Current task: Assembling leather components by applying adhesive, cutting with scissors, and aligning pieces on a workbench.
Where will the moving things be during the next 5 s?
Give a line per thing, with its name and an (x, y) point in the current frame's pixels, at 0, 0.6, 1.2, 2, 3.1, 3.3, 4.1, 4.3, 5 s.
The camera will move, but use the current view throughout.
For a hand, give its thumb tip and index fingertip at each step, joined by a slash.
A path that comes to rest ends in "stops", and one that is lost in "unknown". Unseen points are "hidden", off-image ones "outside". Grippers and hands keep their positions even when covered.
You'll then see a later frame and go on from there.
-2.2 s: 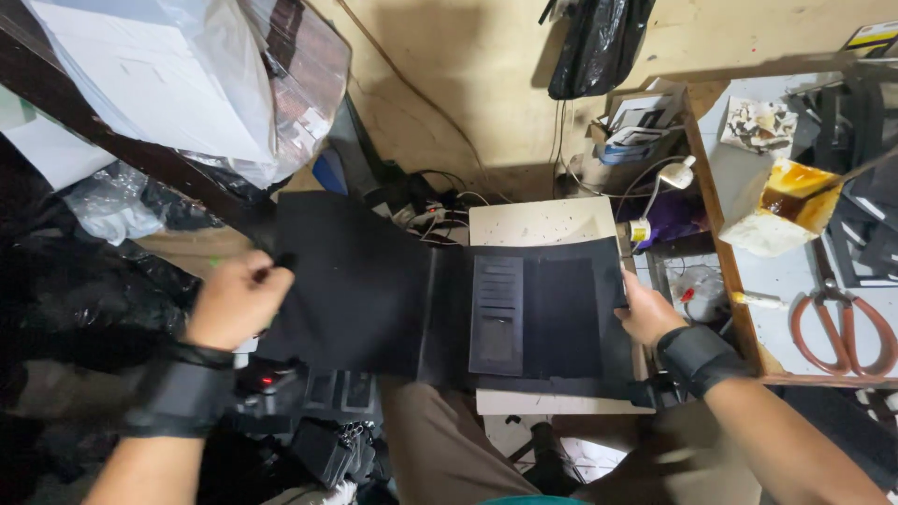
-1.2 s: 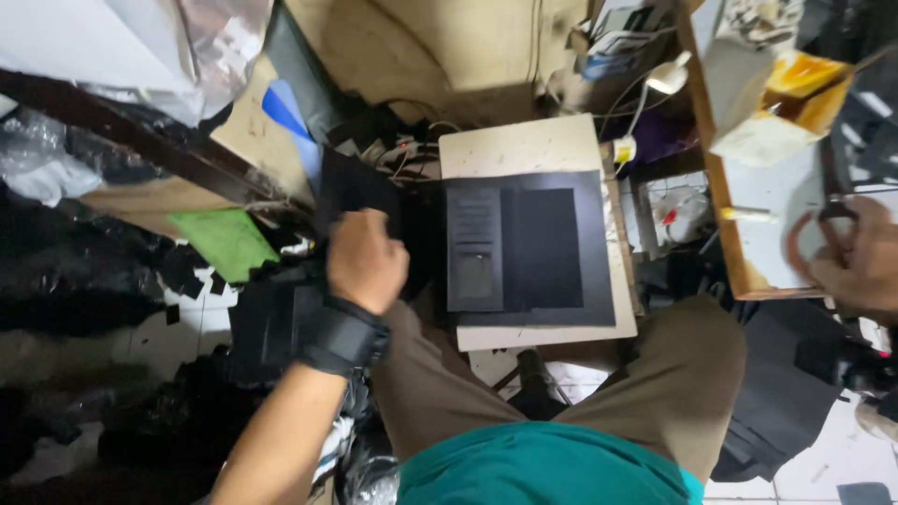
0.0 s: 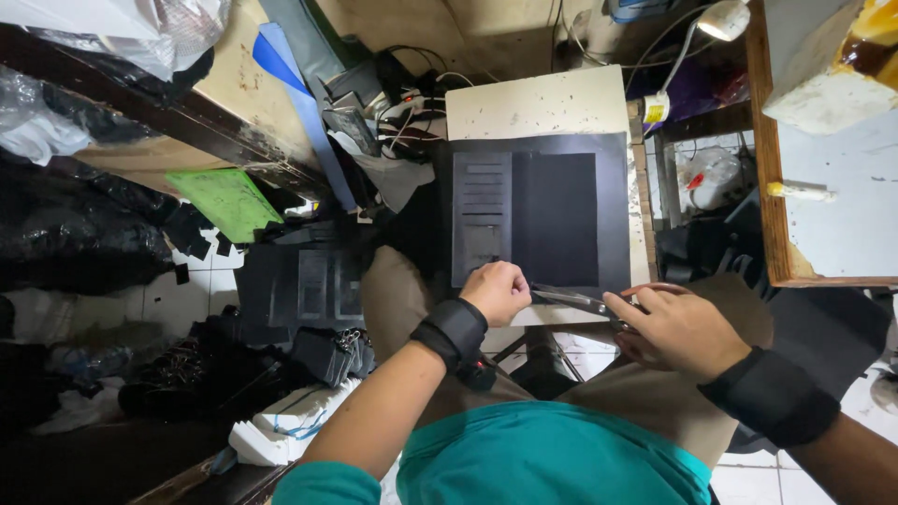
large scissors with red-brown handles: (609, 307) (610, 310) (625, 319) (621, 312) (616, 318) (614, 318) (613, 190) (609, 173) (606, 169)
left hand: (519, 292)/(521, 299) (528, 304)/(520, 308) (542, 282)/(541, 287) (541, 285)/(537, 291) (543, 286)/(537, 292) (542, 286)/(539, 290) (542, 172)/(536, 156) (543, 177)/(538, 171) (545, 184)/(534, 179)
right hand: (620, 334)/(609, 298) (621, 337)/(604, 299) (637, 352)/(625, 308) (632, 345)/(621, 304) (625, 352)/(617, 309) (627, 353)/(614, 310) (608, 245)/(616, 207) (610, 242)/(613, 199) (610, 243)/(612, 198)

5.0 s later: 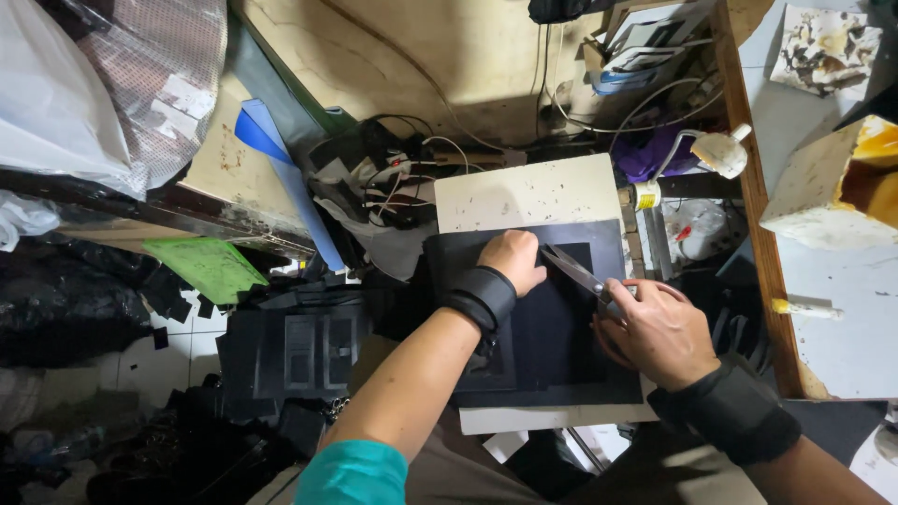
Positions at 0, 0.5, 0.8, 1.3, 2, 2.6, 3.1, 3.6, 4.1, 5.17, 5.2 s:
large scissors with red-brown handles: (602, 293) (593, 292) (592, 285) (595, 283) (585, 283) (601, 286) (595, 286) (594, 288) (589, 284) (892, 300) (892, 291)
left hand: (538, 266)/(527, 258) (530, 260)/(524, 258) (523, 256)/(520, 259) (523, 256)/(522, 261) (528, 237)/(525, 236) (527, 241)/(532, 242) (530, 236)/(534, 235) (532, 245)/(529, 244) (533, 239)/(533, 236) (492, 315)/(508, 280) (493, 314)/(508, 280)
right hand: (608, 326)/(608, 282) (597, 321)/(598, 279) (592, 316)/(592, 274) (601, 312)/(596, 276) (583, 316)/(581, 274) (602, 320)/(601, 276) (596, 320)/(594, 277) (602, 324)/(598, 281) (598, 319)/(591, 277) (862, 328)/outside (860, 323)/outside

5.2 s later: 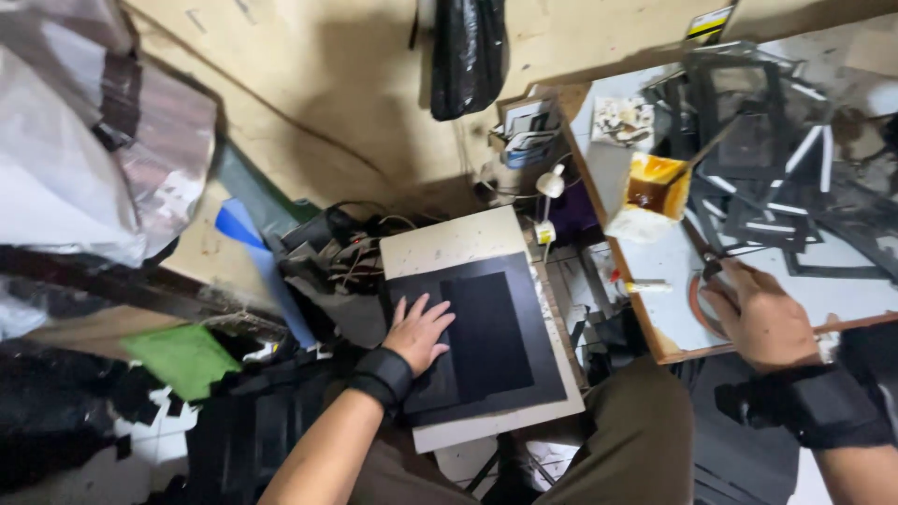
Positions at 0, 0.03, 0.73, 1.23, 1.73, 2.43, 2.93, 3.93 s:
small white glue applicator stick: (647, 286) (647, 286) (647, 286) (660, 185) (647, 189) (607, 260) (508, 269) (514, 304)
left hand: (443, 349)/(452, 316) (444, 349)/(452, 316) (463, 349)/(464, 325) (489, 340)/(507, 332) (479, 336)/(475, 337) (476, 343)/(477, 343) (479, 335)/(482, 344) (481, 346)/(489, 348)
right hand: (708, 297)/(726, 257) (706, 294)/(724, 255) (666, 286)/(670, 274) (684, 180)/(660, 181) (672, 186)/(649, 187) (639, 259)/(615, 248) (512, 269)/(515, 270) (519, 303)/(518, 305)

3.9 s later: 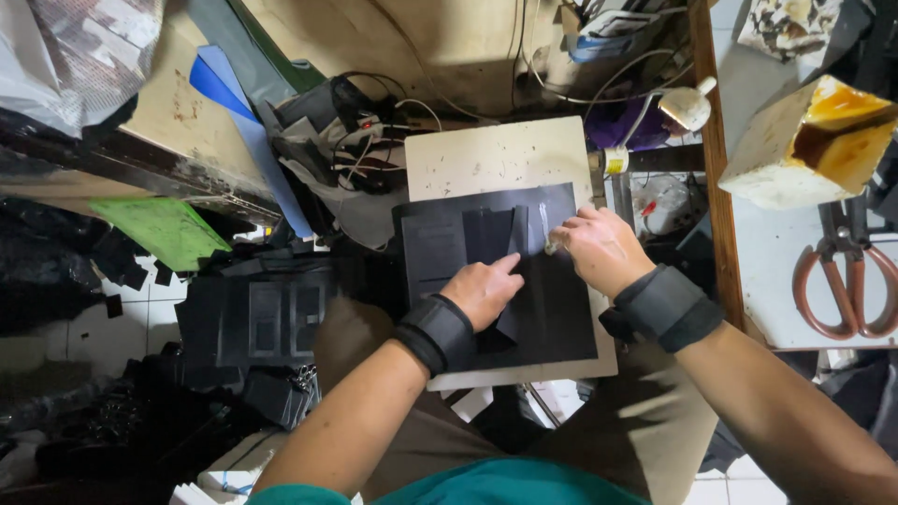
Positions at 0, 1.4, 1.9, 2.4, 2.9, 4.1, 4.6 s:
small white glue applicator stick: (556, 244) (559, 309) (684, 261) (815, 139) (884, 151) (560, 292) (564, 340)
right hand: (563, 244)/(559, 245) (560, 294)/(565, 298) (697, 264)/(684, 253) (856, 138)/(809, 135) (896, 152)/(881, 137) (567, 287)/(571, 291) (575, 338)/(573, 341)

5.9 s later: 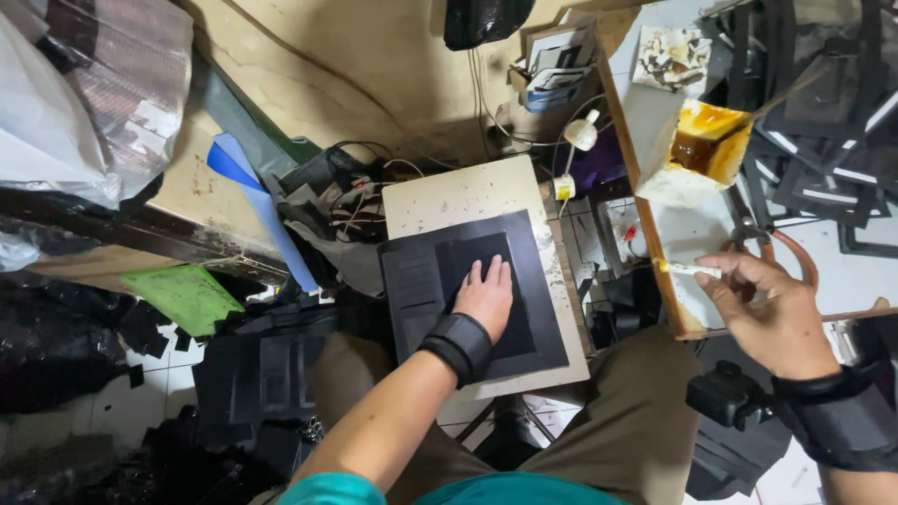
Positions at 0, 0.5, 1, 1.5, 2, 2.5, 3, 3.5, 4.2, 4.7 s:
black leather folder panel with card slots: (456, 299) (456, 299) (456, 299) (456, 299) (456, 299) (460, 299) (466, 303) (453, 269) (473, 252) (487, 259)
small white glue applicator stick: (689, 269) (674, 262) (678, 255) (687, 260) stops
left hand: (502, 292)/(505, 265) (508, 332)/(507, 288) (517, 341)/(520, 296) (521, 339)/(524, 297) (513, 320)/(509, 279) (415, 304)/(389, 289) (420, 297)/(406, 297) (440, 221)/(436, 216) (473, 201)/(472, 194) (435, 296)/(440, 289)
right hand: (705, 283)/(700, 266) (698, 269)/(700, 256) (698, 262)/(707, 236) (712, 270)/(720, 243) (599, 317)/(594, 293) (555, 301)/(551, 276) (562, 291)/(561, 271) (533, 334)/(538, 330) (525, 353)/(522, 346) (524, 378)/(520, 365)

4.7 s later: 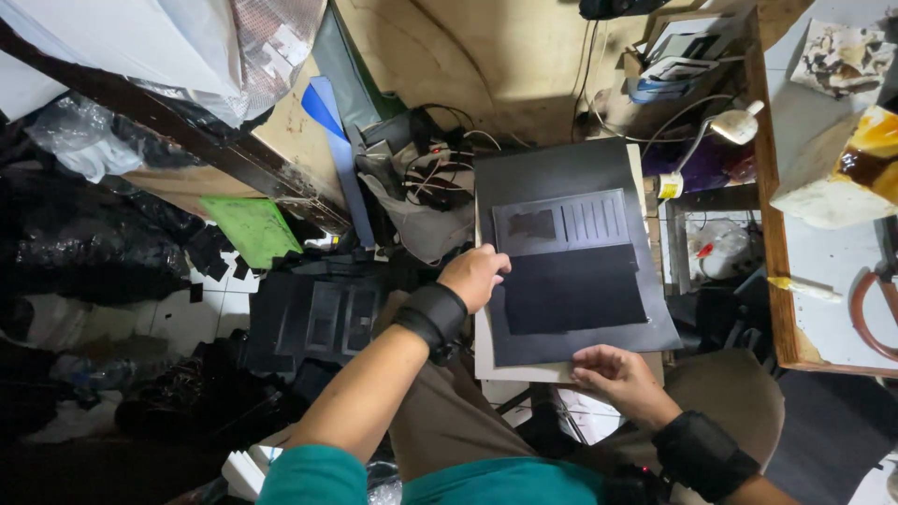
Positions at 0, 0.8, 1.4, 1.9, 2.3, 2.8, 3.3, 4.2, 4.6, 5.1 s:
left hand: (500, 278)/(506, 272) (479, 265)/(476, 260) (523, 305)/(509, 276) (520, 327)/(512, 274) (524, 329)/(511, 274) (524, 329)/(512, 273) (540, 327)/(516, 276) (530, 330)/(516, 273) (522, 324)/(516, 271) (515, 320)/(509, 264)
right hand: (576, 376)/(573, 363) (608, 343)/(603, 314) (553, 350)/(539, 300) (560, 377)/(539, 335) (574, 361)/(563, 320) (654, 333)/(624, 290) (607, 351)/(583, 312) (607, 350)/(584, 311) (641, 332)/(619, 276) (617, 330)/(623, 319)

